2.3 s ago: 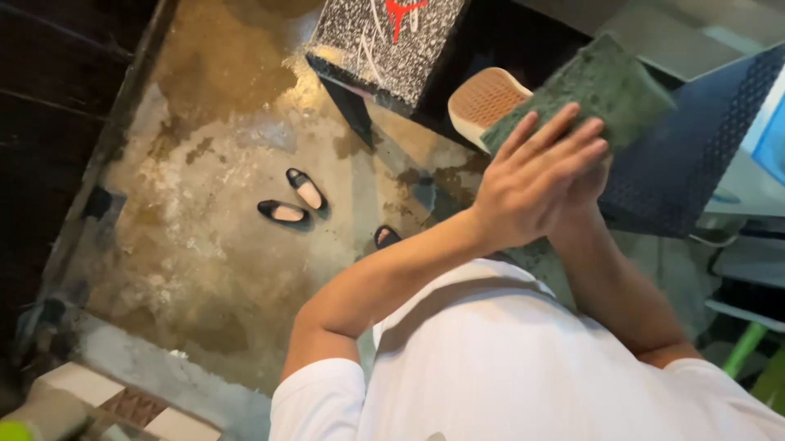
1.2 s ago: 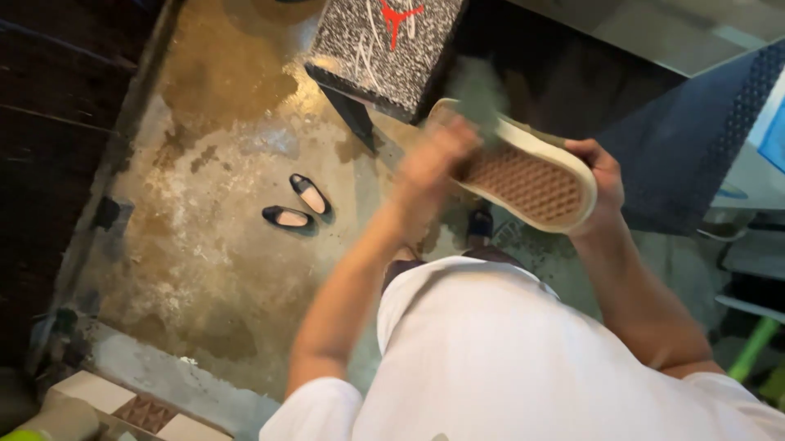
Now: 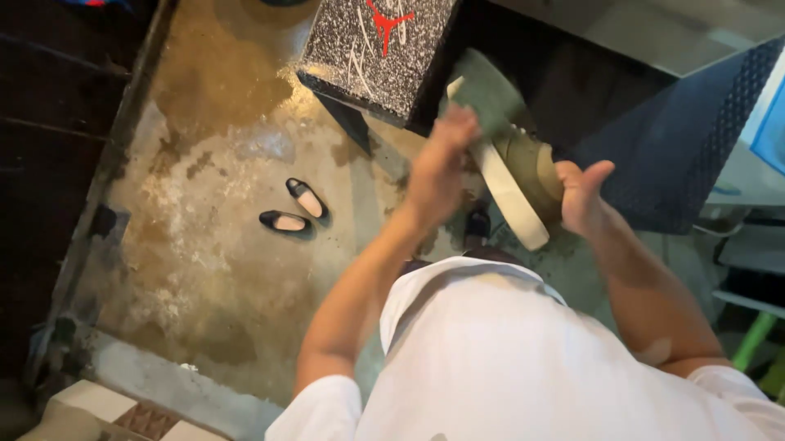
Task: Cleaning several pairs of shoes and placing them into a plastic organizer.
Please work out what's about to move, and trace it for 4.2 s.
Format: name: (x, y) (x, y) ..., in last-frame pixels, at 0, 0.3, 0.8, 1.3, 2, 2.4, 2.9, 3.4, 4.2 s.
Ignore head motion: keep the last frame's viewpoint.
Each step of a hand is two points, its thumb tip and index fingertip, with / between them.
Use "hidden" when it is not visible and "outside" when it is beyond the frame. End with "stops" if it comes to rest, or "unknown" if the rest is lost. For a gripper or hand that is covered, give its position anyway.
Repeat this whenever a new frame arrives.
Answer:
olive sneaker with gum sole: (513, 169) (523, 147) (535, 140) (570, 151) (694, 183) outside outside outside outside
dark green scouring pad: (486, 100) (547, 166) (576, 157) (546, 74) (542, 126) stops
left hand: (466, 159)/(481, 139) (511, 200)/(535, 183) (560, 212)/(582, 191) (485, 112)/(500, 102) (695, 203)/(672, 136) (770, 233)/outside outside outside outside
right hand: (604, 176)/(518, 185) (627, 167)/(544, 170) (607, 120)/(557, 125) (659, 143)/(610, 148) (702, 212)/(719, 190) outside outside outside outside

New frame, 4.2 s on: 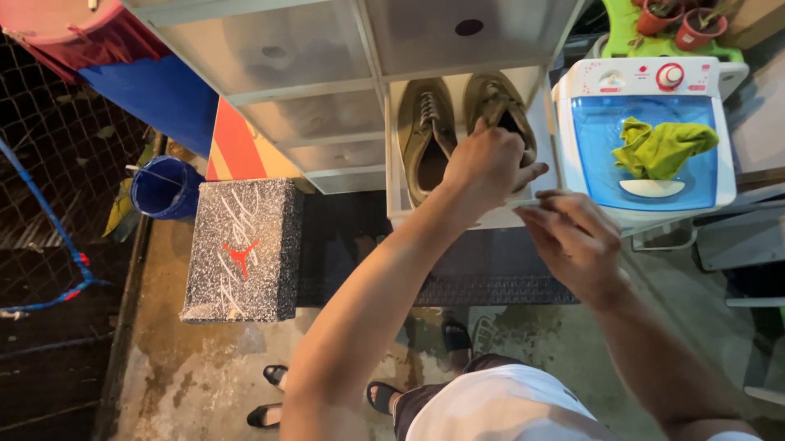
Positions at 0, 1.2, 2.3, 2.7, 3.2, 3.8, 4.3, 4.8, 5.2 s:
translucent plastic drawer: (469, 153) (462, 97) (458, 103) stops
translucent plastic drawer: (451, 160) (451, 160) (463, 177) (466, 205) (466, 250) (252, 350) (223, 397) (299, 384) (337, 291)
left hand: (545, 174)/(510, 166) (444, 146)/(418, 106) (461, 208)/(458, 201) (463, 271)/(461, 267) (454, 364)/(455, 354) outside outside outside (253, 385)/(245, 378)
right hand: (524, 210)/(527, 206) (512, 92)/(513, 86) (524, 193)/(526, 185) (551, 201)/(519, 195) (530, 291)/(515, 262) (333, 357)/(305, 411) (300, 367)/(287, 412) (343, 368)/(351, 421) (415, 330)/(382, 267)

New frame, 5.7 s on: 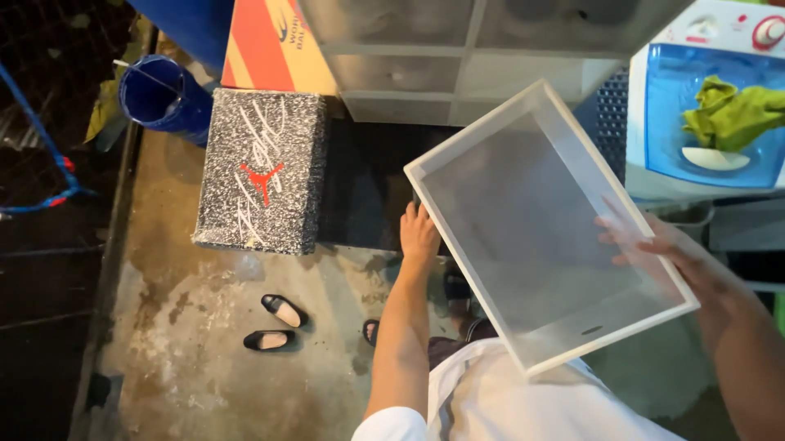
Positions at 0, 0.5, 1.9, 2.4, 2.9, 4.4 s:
dark green scouring pad: hidden (423, 180) (556, 271) (484, 346) hidden (482, 230)
translucent plastic drawer: (549, 227) (474, 252) (462, 252) (458, 249) (460, 256) (455, 259)
left hand: (435, 220)/(430, 202) (431, 187)/(416, 175) (555, 283)/(560, 269) (497, 342)/(498, 332) (391, 255)/(393, 252) (478, 250)/(482, 230)
right hand: (642, 243)/(608, 206) (539, 244)/(506, 207) (523, 236)/(500, 214) (520, 235)/(495, 213) (518, 243)/(493, 220) (523, 246)/(491, 219)

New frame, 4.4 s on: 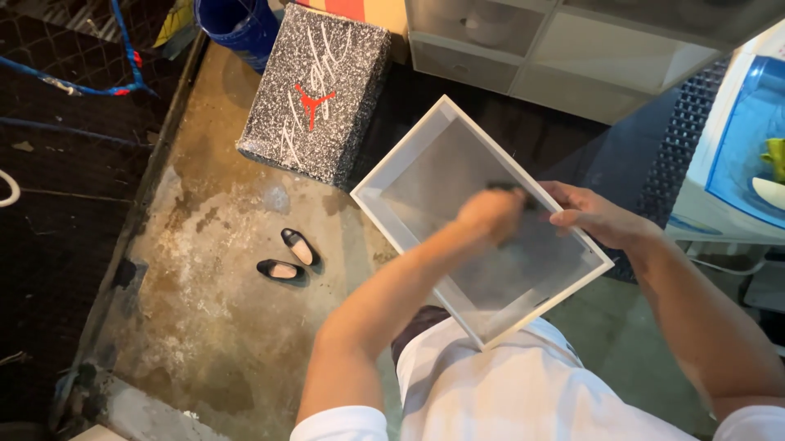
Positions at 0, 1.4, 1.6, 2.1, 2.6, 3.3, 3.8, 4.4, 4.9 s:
dark green scouring pad: (515, 202) (534, 287) (568, 255) (489, 162) hidden hidden (455, 157) stops
translucent plastic drawer: (481, 220) (492, 217) (494, 216) (628, 194) (604, 218) (539, 173) (575, 164) (597, 140) (602, 113)
left hand: (506, 221)/(515, 204) (552, 283)/(546, 281) (583, 245)/(581, 242) (469, 145)/(479, 143) (439, 166)/(453, 152) (465, 230)/(459, 189) (493, 218)/(486, 172) (510, 169)/(504, 142) (533, 106)/(518, 95)
right hand: (555, 221)/(529, 191) (557, 221)/(539, 192) (565, 222)/(545, 194) (630, 287)/(677, 214) (637, 319)/(659, 325) (571, 274)/(611, 208) (617, 239)/(611, 204) (655, 207)/(636, 189) (684, 153)/(653, 148)

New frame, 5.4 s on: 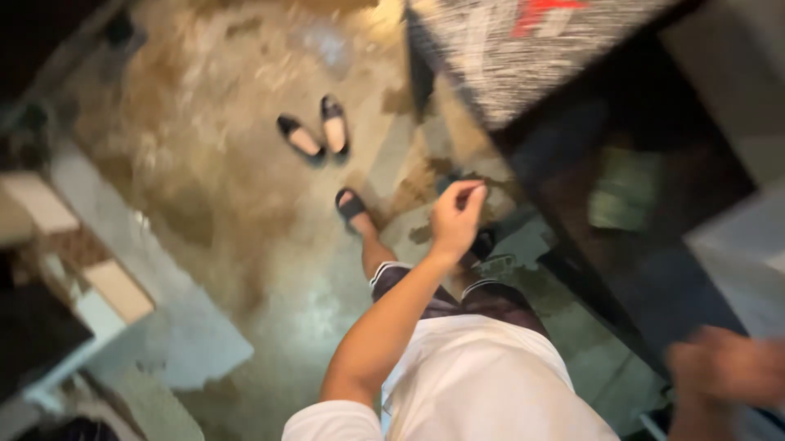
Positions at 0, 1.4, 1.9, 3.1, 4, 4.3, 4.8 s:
dark green scouring pad: (623, 189) (623, 189) (623, 189) (555, 152) (618, 211) (566, 130) (639, 277)
black ballet flat: (334, 126) (348, 140) (626, 315) (564, 217) (594, 224) (596, 248) (594, 189)
left hand: (481, 192)/(480, 186) (343, 189)/(339, 184) (545, 208)/(557, 193) (514, 210)/(561, 197) (547, 252)/(593, 235) (541, 196)/(586, 172) (565, 262)/(615, 253)

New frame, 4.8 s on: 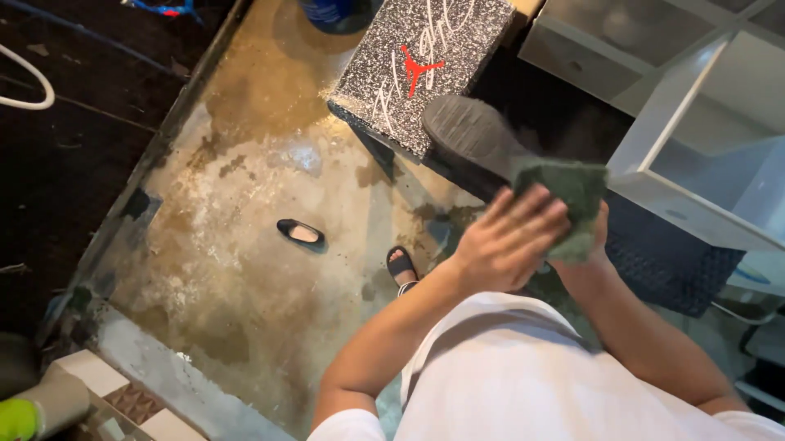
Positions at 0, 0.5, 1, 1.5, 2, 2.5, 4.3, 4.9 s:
dark green scouring pad: (564, 202) (439, 122) (506, 162) (547, 205) (436, 84) (558, 157) (345, 262) (335, 285)
black ballet flat: (497, 153) (499, 185) (494, 178) (500, 151) (513, 154) (502, 158) hidden hidden
left hand: (504, 214)/(526, 187) (449, 176)/(468, 139) (478, 207)/(496, 177) (494, 219)/(512, 192) (453, 146)/(464, 111) (518, 185)/(536, 143) (356, 270)/(352, 265) (336, 300)/(346, 302)
right hand: (589, 181)/(555, 176) (566, 189)/(545, 190) (560, 187)/(536, 187) (566, 183)/(536, 169) (568, 172)/(552, 160) (577, 171)/(546, 159) unknown

